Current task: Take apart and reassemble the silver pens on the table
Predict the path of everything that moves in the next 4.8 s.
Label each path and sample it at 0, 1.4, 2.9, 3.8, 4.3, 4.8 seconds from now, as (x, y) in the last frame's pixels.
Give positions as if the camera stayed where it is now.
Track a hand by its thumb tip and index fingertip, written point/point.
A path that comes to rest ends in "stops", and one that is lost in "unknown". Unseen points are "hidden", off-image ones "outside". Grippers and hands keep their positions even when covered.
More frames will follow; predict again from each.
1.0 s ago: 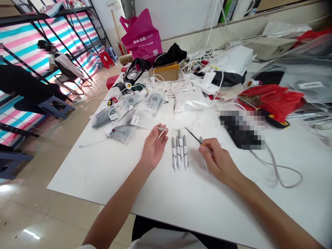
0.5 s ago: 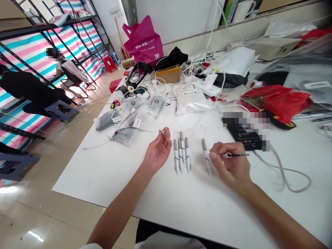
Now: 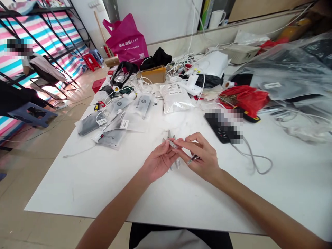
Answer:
black ink refill: (193, 159) (192, 168) (183, 164) (183, 164) (182, 157) (186, 140)
silver-white pen barrel: (196, 157) (195, 163) (185, 158) (182, 157) (181, 149) (191, 145)
left hand: (168, 142)/(174, 140) (162, 134)/(180, 135) (164, 136)/(182, 137) (164, 136)/(184, 139) (177, 148)/(184, 143) (148, 131)/(150, 129)
right hand: (179, 148)/(174, 143) (177, 154)/(175, 152) (177, 152)/(173, 152) (176, 152)/(174, 153) (178, 151)/(177, 152) (183, 144)/(183, 148)

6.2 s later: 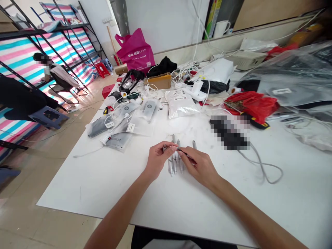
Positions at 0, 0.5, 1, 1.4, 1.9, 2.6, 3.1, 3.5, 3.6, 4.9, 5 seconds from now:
grey pen grip section: (165, 147) (158, 145) (154, 140) (155, 140) (155, 138) (158, 139) (156, 138) (151, 138) (153, 139) (154, 140) (156, 140)
black ink refill: (182, 150) (176, 146) (173, 146) (171, 148) (172, 146) (176, 145) (165, 141) (160, 138) (162, 137) (163, 138) (166, 139)
silver-white pen barrel: hidden hidden (191, 156) (188, 156) (190, 156) (193, 154) (195, 151) (194, 143) (191, 141) (185, 152) (184, 153)
left hand: (176, 147)/(178, 147) (168, 142)/(169, 143) (150, 134)/(154, 129) (150, 134)/(154, 132) (153, 134)/(155, 133) (166, 139)/(172, 141) (162, 137)/(166, 138) (158, 136)/(161, 134) (160, 136)/(162, 135) (159, 137)/(163, 136) (162, 137)/(167, 137)
right hand: (182, 154)/(177, 154) (182, 153)/(182, 154) (182, 154)/(181, 155) (180, 155)/(180, 156) (182, 154)/(181, 155) (185, 152)/(182, 152) (186, 149)/(190, 146) (192, 145)/(188, 137) (190, 146)/(187, 133) (179, 153)/(177, 149) (179, 153)/(176, 150)

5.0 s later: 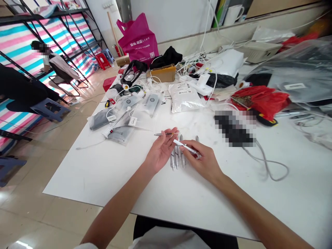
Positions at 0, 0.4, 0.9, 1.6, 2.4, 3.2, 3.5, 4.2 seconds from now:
grey pen grip section: (159, 134) (163, 137) (166, 139) (173, 142) (179, 146) stops
black ink refill: (169, 133) (174, 137) (176, 139) (184, 146) (189, 153) stops
silver-white pen barrel: (187, 147) (186, 150) (193, 142) (202, 142) (211, 143) (205, 145) (206, 144) (217, 133)
small white pen plunger: hidden hidden hidden (189, 144) (194, 149) (194, 151) (194, 150) (192, 148)
left hand: (165, 131)/(170, 131) (171, 134)/(180, 135) (176, 137)/(184, 139) (184, 143)/(191, 148) (188, 147)/(196, 152) (191, 150)/(198, 153) (190, 150)/(197, 151) (188, 148)/(193, 149)
right hand: (182, 148)/(179, 145) (181, 151)/(178, 147) (188, 143)/(188, 140) (194, 144)/(194, 142) (200, 145)/(203, 146) (196, 151)/(198, 149) (196, 150)/(197, 152) (214, 133)/(210, 136)

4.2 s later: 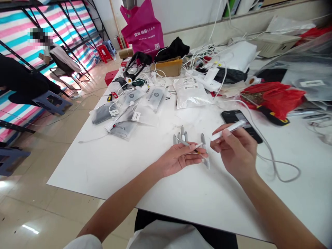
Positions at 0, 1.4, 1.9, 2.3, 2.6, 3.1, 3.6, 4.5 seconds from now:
grey pen grip section: (184, 142) (164, 131) stops
black ink refill: (197, 151) (176, 132) stops
silver-white pen barrel: (228, 130) (218, 128) (209, 135) (201, 141) (207, 140) (217, 127) (223, 128) (237, 130)
small white pen plunger: (199, 145) (175, 126) (171, 126) (174, 129) stops
left hand: (195, 145)/(200, 147) (173, 130)/(177, 129) stops
right hand: (225, 130)/(219, 133) (212, 129)/(212, 122) (201, 137)/(200, 133) (196, 144)/(199, 141) (201, 143)/(202, 137) (213, 131)/(213, 131) (214, 134)/(215, 135) (233, 128)/(237, 133)

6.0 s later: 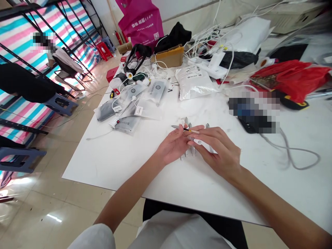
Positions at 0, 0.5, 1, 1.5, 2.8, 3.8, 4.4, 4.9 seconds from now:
grey pen grip section: (176, 127) (174, 125) (180, 129) (186, 130) (174, 122) (179, 123) (159, 115) (170, 120)
black ink refill: (187, 129) (185, 127) (192, 134) (193, 137) (184, 130) hidden (172, 121) (182, 129)
silver-white pen barrel: (204, 145) (209, 142) (210, 147) (210, 148) (206, 125) (205, 137) (203, 137) (199, 139)
small white pen plunger: (186, 126) (182, 123) (189, 130) (191, 131) (193, 126) hidden hidden hidden
left hand: (184, 124)/(189, 128) (181, 122)/(184, 125) (186, 126)/(191, 132) (188, 129)/(192, 134) (186, 126)/(190, 127) (189, 128)/(191, 127) (168, 115)/(175, 113) (182, 124)/(188, 121)
right hand: (195, 141)/(192, 139) (197, 138)/(196, 138) (192, 143)/(193, 140) (192, 144)/(195, 143) (207, 128)/(200, 123) (196, 136)/(191, 131) (195, 136)/(192, 132) (192, 139)/(187, 135)

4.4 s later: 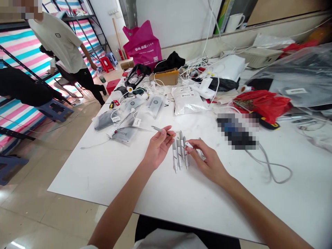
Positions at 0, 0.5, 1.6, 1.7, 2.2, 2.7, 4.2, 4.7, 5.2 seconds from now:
grey pen grip section: (157, 129) (167, 134) (175, 138) (176, 138) (176, 140) (174, 139) (167, 134) (172, 134) (182, 141)
black ink refill: (169, 135) (177, 143) hidden hidden hidden hidden (177, 140) (181, 146) (190, 155)
silver-white pen barrel: (196, 150) (192, 152) (192, 152) (194, 153) (194, 152) (192, 150) (193, 148) (196, 142) (204, 146)
left hand: (165, 130)/(171, 128) (177, 138)/(182, 135) (187, 146)/(188, 143) (187, 147)/(189, 142) (187, 146)/(188, 141) (184, 144)/(186, 142) (177, 137)/(180, 139) (178, 138)/(182, 140) (188, 147)/(193, 149)
right hand: (189, 149)/(186, 145) (186, 152)/(182, 148) (187, 152)/(188, 150) (187, 151)/(186, 148) (187, 150)/(184, 148) (187, 149)/(184, 150) (188, 149)/(189, 148) (195, 145)/(192, 141) (207, 150)/(191, 147)

